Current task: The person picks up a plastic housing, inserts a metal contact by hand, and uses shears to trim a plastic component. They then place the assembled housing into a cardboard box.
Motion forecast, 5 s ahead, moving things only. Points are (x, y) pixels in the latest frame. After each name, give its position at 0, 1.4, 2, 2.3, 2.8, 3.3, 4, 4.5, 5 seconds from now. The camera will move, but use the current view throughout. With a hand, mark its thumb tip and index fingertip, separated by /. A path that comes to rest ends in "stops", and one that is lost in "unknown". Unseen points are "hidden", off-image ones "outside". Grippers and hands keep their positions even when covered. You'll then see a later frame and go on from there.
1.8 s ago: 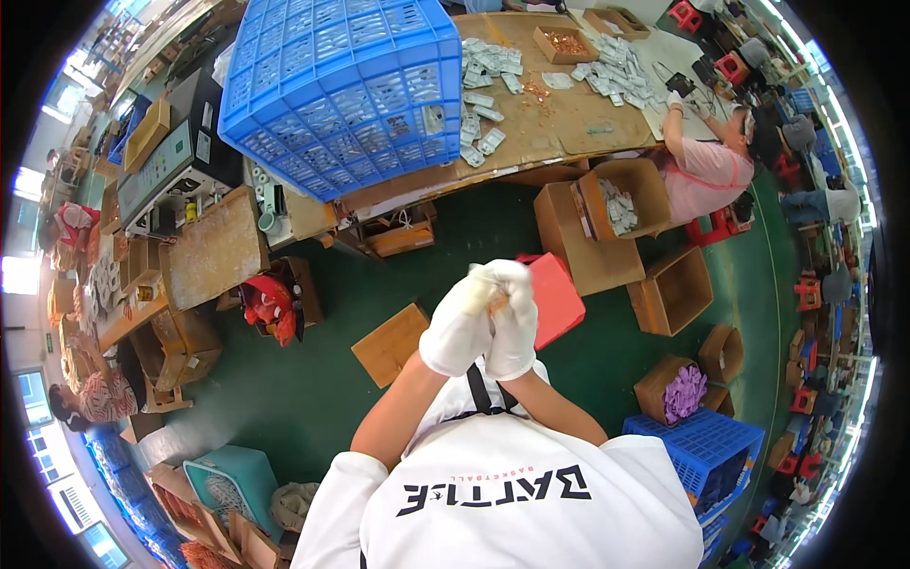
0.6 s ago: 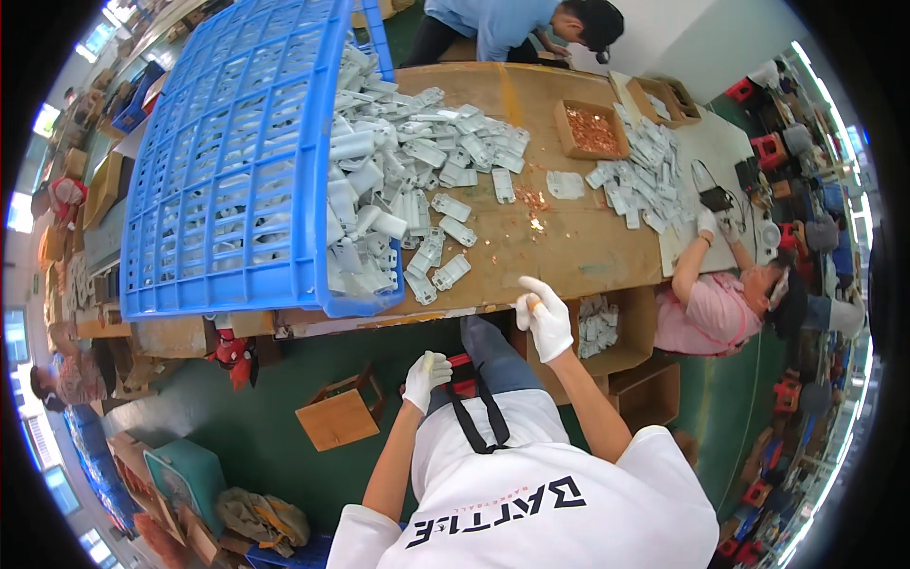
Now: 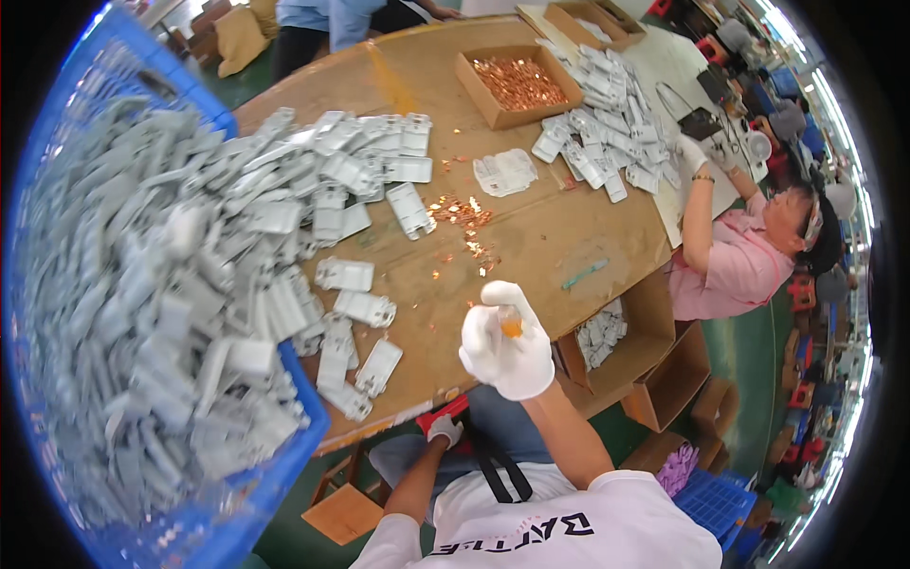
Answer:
red plastic stool: (442, 414) (433, 400) (442, 399) (447, 399) (455, 398) stops
light grey plastic housing: (378, 367) (378, 367) (370, 347) (366, 334) (385, 340) (407, 338) (430, 342) (445, 336) (430, 343)
left hand: (458, 425)/(449, 422) (435, 402)/(426, 397) (368, 346)/(353, 332) (358, 329)/(350, 328) (370, 332)/(354, 306) (393, 334)/(378, 330) (420, 346)/(412, 312) (431, 342)/(417, 302) (428, 343)/(415, 309)
right hand: (514, 319)/(481, 319) (510, 337)/(491, 348) (512, 236)/(502, 229) (490, 246)/(481, 245) (518, 268)/(511, 269) (487, 294)/(477, 292) (484, 292)/(469, 292) (474, 302)/(466, 298) (453, 305)/(455, 301)

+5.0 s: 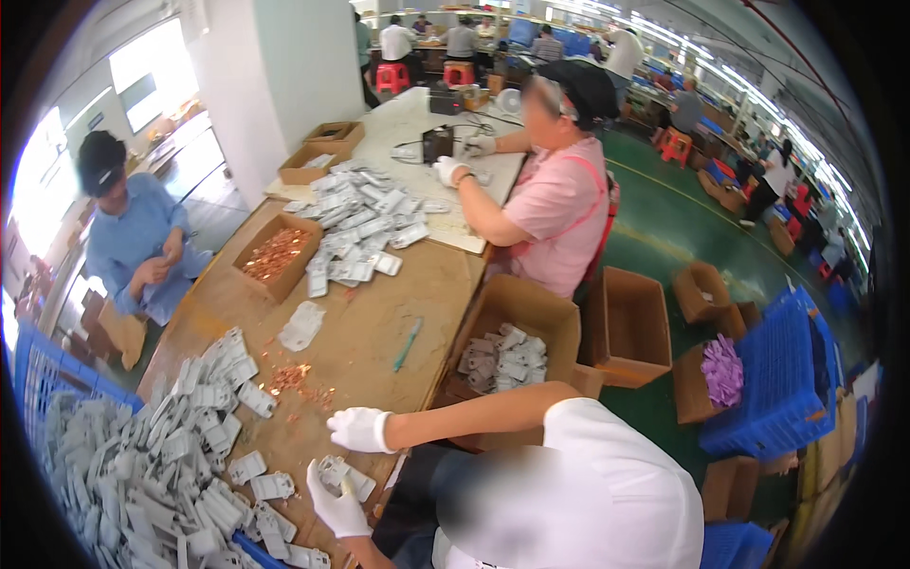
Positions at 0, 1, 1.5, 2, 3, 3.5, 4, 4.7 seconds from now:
light grey plastic housing: (346, 478) (330, 476) (337, 475) (341, 482) (330, 483) (308, 459) (287, 434) (305, 470)
left hand: (345, 480)/(314, 459) (344, 464)/(315, 454) (345, 464)/(317, 453) (349, 467)/(326, 455) (340, 470)/(322, 455) (307, 442)/(298, 435) (300, 440)/(286, 423) (326, 459)/(300, 447)
right hand: (348, 441)/(350, 437) (340, 451)/(327, 450) (339, 455)/(334, 445) (342, 461)/(330, 451) (344, 460)/(334, 464) (319, 423)/(308, 427) (333, 369)/(333, 365) (323, 446)/(315, 444)

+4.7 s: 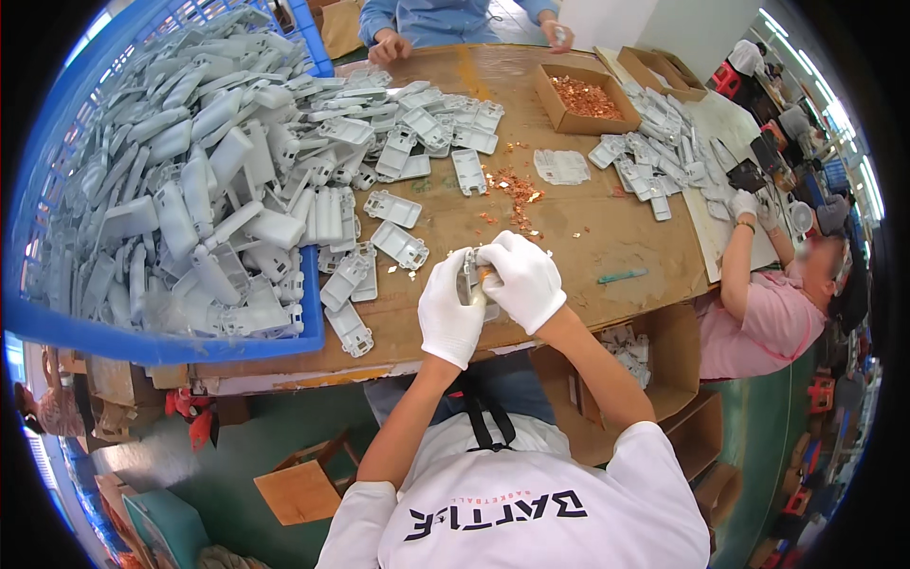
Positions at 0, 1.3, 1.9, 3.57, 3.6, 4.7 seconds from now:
light grey plastic housing: (471, 280) (472, 277) (622, 144) hidden hidden hidden
light grey plastic housing: (400, 245) (400, 245) (405, 255) (465, 307) stops
left hand: (474, 284)/(468, 252) (470, 268)/(469, 260) (406, 244)/(410, 241) (467, 311)/(458, 270) (467, 310)/(459, 270) (474, 307)/(459, 271)
right hand: (487, 272)/(487, 264) (487, 282)/(481, 261) (613, 166)/(609, 154) (549, 225)/(547, 217) (546, 228)/(545, 219) (481, 295)/(479, 286)

